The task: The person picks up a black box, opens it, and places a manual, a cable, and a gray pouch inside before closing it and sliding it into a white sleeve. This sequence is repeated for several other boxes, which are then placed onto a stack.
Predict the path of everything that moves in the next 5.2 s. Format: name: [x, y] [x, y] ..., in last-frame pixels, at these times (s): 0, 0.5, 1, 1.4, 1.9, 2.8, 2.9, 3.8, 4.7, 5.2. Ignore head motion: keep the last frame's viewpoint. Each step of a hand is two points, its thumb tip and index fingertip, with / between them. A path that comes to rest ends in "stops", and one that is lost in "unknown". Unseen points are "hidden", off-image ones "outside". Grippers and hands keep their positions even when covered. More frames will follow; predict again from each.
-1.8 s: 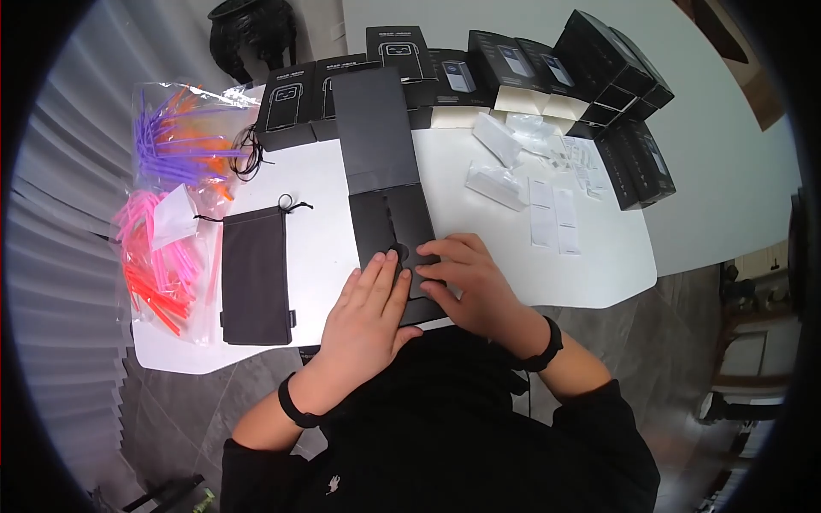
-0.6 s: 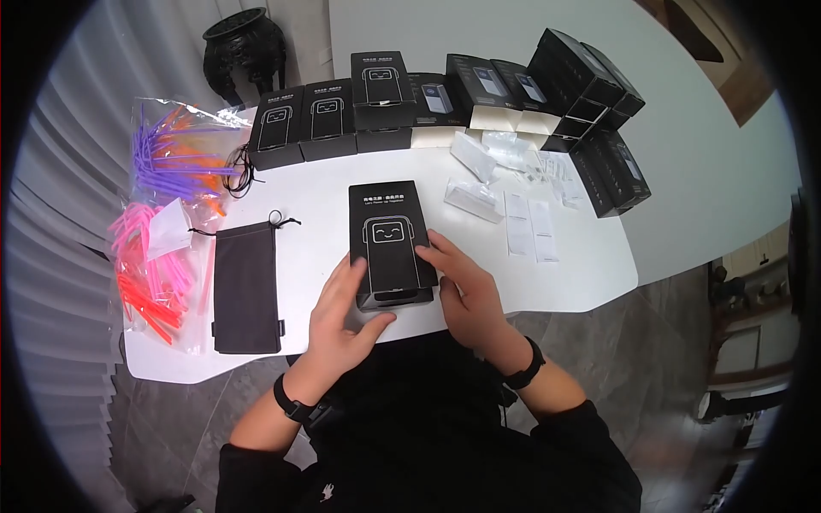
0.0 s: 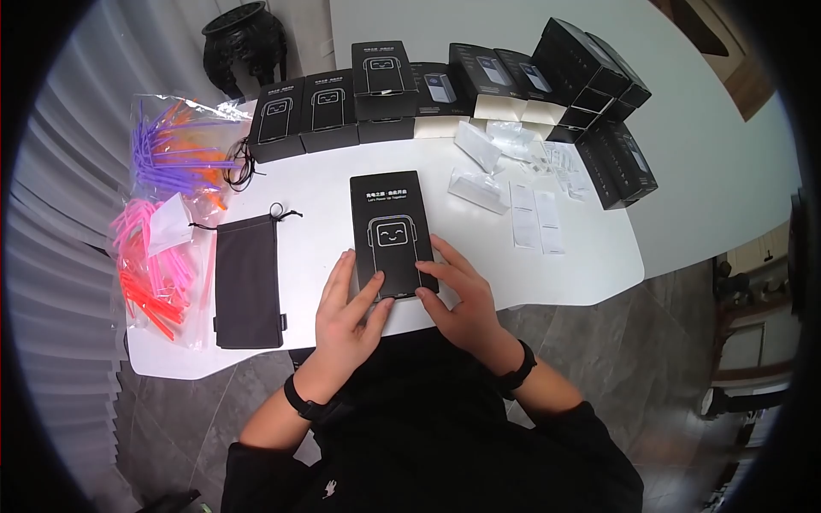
black box with robot face: [393, 236] [391, 235] [395, 191] [445, 183] [435, 201] [411, 217] [404, 207] [393, 248] [378, 280] hidden
black printed box sleeve with white interior: [488, 77] [488, 77] [488, 77] [491, 76] [482, 78] [478, 74] [489, 80] [474, 121] [388, 183] [392, 196]
left hand: [383, 301]/[378, 274] [375, 289]/[346, 253] [360, 248]/[348, 204] [403, 222]/[395, 186] [392, 242]/[386, 206] [369, 277]/[356, 225] [366, 276]/[344, 220] [340, 307]/[335, 244] [378, 287]/[330, 210] [379, 282]/[334, 221]
right hand: [421, 292]/[420, 266] [417, 284]/[439, 239] [481, 211]/[479, 193] [530, 107]/[542, 112] [506, 106]/[513, 104] [501, 90]/[490, 103] [510, 104]/[489, 106] [482, 164]/[484, 176] [416, 232]/[435, 224] [417, 256]/[415, 237]

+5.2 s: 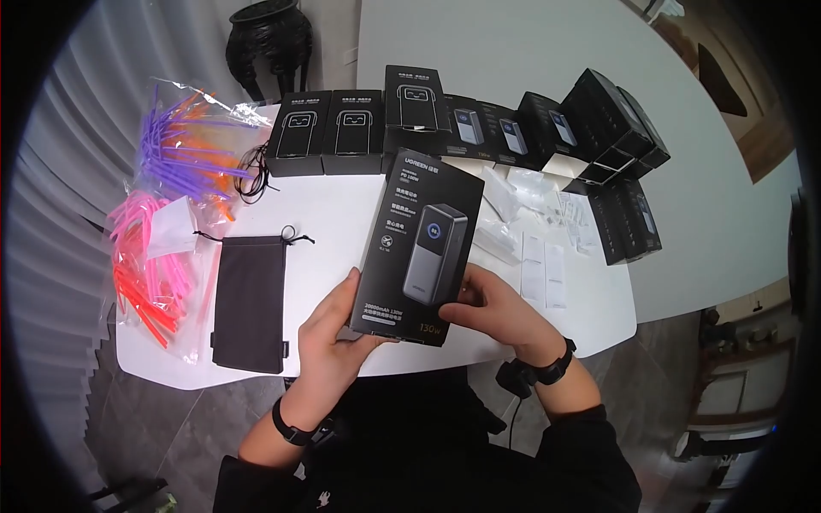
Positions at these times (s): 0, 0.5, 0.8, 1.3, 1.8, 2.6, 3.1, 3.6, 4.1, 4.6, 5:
black printed box sleeve with white interior: [418, 248] [416, 273] [558, 246] [669, 218] [656, 206] stops
black box with robot face: [416, 104] [416, 104] [416, 104] [416, 104] [416, 104] [416, 104] [416, 104] [416, 104] [415, 106] [419, 162] [419, 275]
left hand: [394, 330]/[358, 267] [386, 349]/[360, 289] [526, 332]/[524, 252] [681, 279]/[669, 228] [657, 268]/[655, 218] [639, 258]/[653, 218] [639, 246]/[641, 205] [471, 267]/[467, 231] [392, 126]/[370, 115] [384, 225]/[376, 187] [384, 347]/[381, 308]
right hand: [437, 311]/[435, 289] [462, 328]/[463, 290] [595, 310]/[605, 267] [693, 241]/[680, 243] [681, 225]/[666, 227] [687, 230]/[669, 224] [711, 263]/[708, 244] [534, 279]/[532, 255] [447, 119]/[457, 112] [437, 232]/[463, 186] [435, 356]/[460, 305]

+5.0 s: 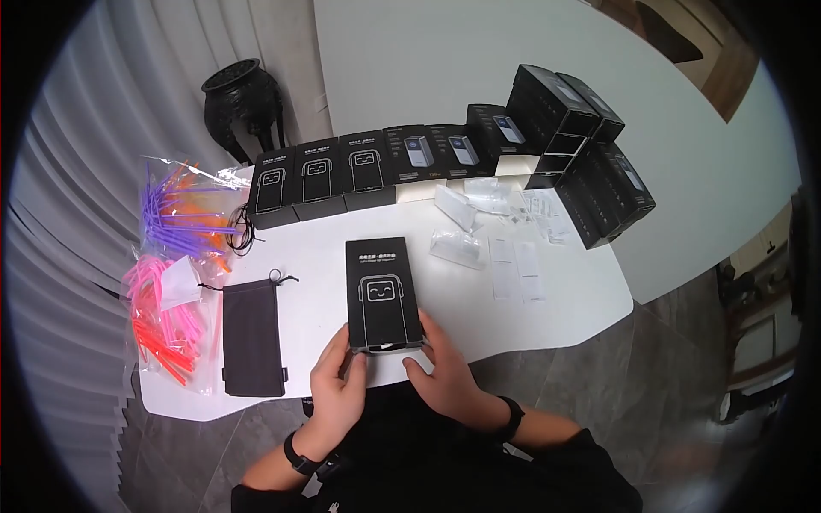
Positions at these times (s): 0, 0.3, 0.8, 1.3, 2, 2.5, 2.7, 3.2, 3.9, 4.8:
white folded paper manual: [544, 209] [544, 209] [544, 209] [544, 209] [544, 209] [545, 202] [540, 200] [544, 200] [455, 234] [412, 254]
left hand: [360, 358]/[352, 324] [343, 307]/[328, 265] [383, 327]/[380, 300] [329, 321]/[331, 304] [328, 317]/[325, 295] [503, 314]/[513, 284] [508, 312]/[515, 285] [531, 316]/[536, 293] [451, 269]/[462, 266] [399, 274]/[411, 282]
right hand: [407, 361]/[422, 313] [406, 303]/[423, 242] [397, 313]/[391, 296] [435, 310]/[434, 290] [513, 279]/[507, 264] [543, 208]/[561, 205] [541, 213]/[559, 200] [546, 210]/[553, 204] [459, 259]/[460, 246] [437, 275]/[443, 273]

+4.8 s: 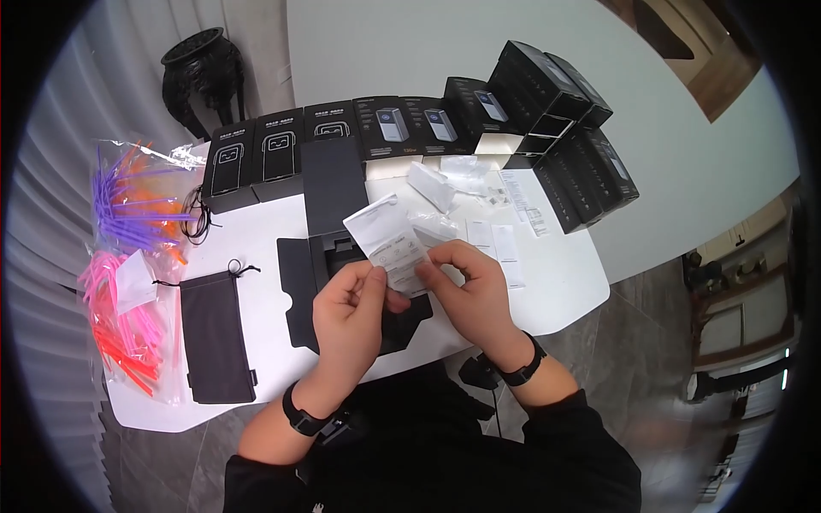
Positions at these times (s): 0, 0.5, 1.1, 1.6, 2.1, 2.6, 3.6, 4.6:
white folded paper manual: [390, 244] [384, 266] [352, 293] [345, 296] [353, 289] stops
gray drawstring pouch: [216, 337] [216, 337] [216, 337] [216, 337] [216, 337] [222, 342] [315, 306] [324, 310]
left hand: [378, 269]/[392, 277] [361, 281]/[364, 283] [350, 340]/[340, 329] [351, 341]/[340, 334] [206, 306]/[206, 304] [193, 285]/[198, 286] [302, 316]/[311, 301] [306, 327]/[315, 313]
right hand: [421, 269]/[427, 266] [396, 264]/[363, 200] [354, 283]/[340, 262] [359, 282]/[343, 262] [299, 276]/[284, 258] [249, 293]/[245, 278] [370, 327]/[369, 325] [431, 252]/[437, 240]

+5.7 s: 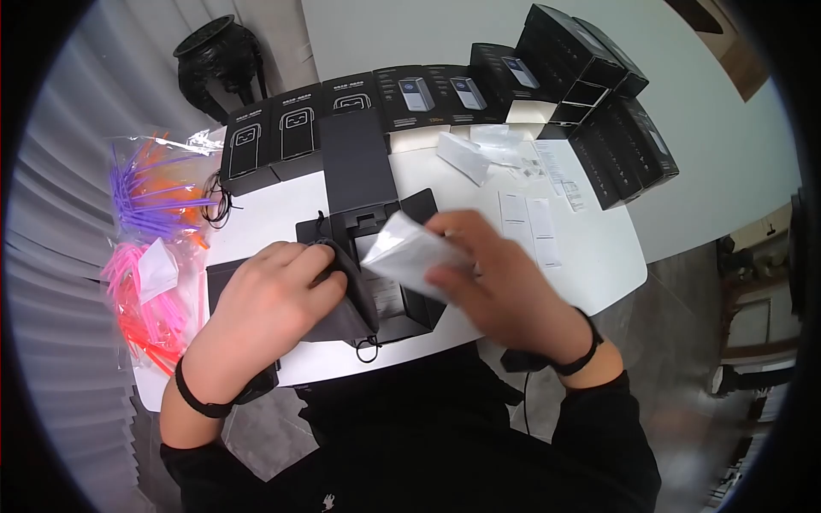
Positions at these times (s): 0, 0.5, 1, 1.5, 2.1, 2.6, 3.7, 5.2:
gray drawstring pouch: [343, 298] [343, 310] [346, 318] [351, 307] [315, 353] [311, 325] [372, 295] [372, 318]
cable in white plastic wrapper: [413, 255] [379, 292] [368, 286] hidden hidden hidden hidden hidden
left hand: [318, 300]/[332, 278] [313, 312]/[328, 285] [314, 321]/[327, 289] [318, 331]/[328, 303] [250, 356]/[226, 358] [211, 283]/[140, 216] [326, 306]/[350, 300] [312, 305]/[339, 290]
right hand: [435, 269]/[434, 239] [388, 307]/[387, 274] [381, 305]/[377, 272] [350, 293]/[346, 285] [312, 320]/[310, 296] [318, 336]/[303, 283] [381, 297]/[361, 261] [411, 302]/[410, 278]

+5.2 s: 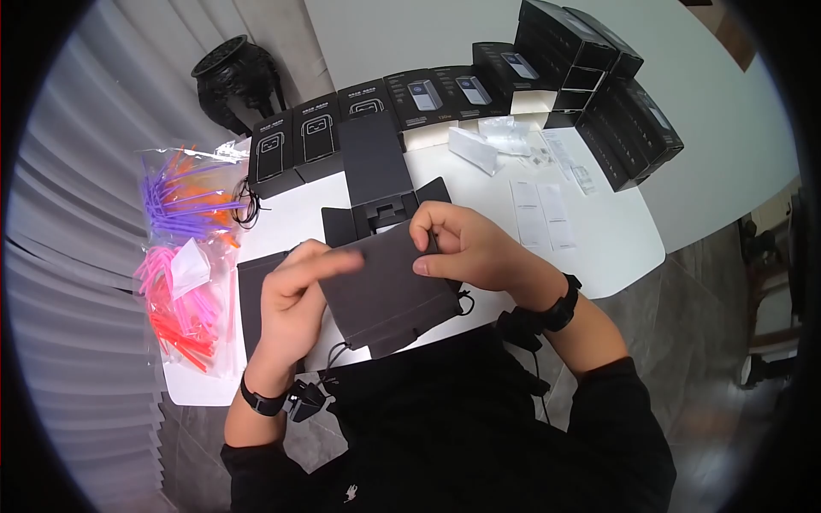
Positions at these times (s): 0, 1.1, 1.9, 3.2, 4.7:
gray drawstring pouch: [389, 289] [367, 260] [388, 285] [382, 247] [394, 256]
left hand: [334, 278]/[357, 262] [348, 275]/[354, 257] [353, 276]/[370, 264] [330, 250]/[344, 249] [406, 323]/[397, 295]
right hand: [424, 274]/[422, 251] [405, 229]/[410, 229] [418, 261]/[395, 226] [425, 217]/[418, 214] [405, 242]/[387, 230]

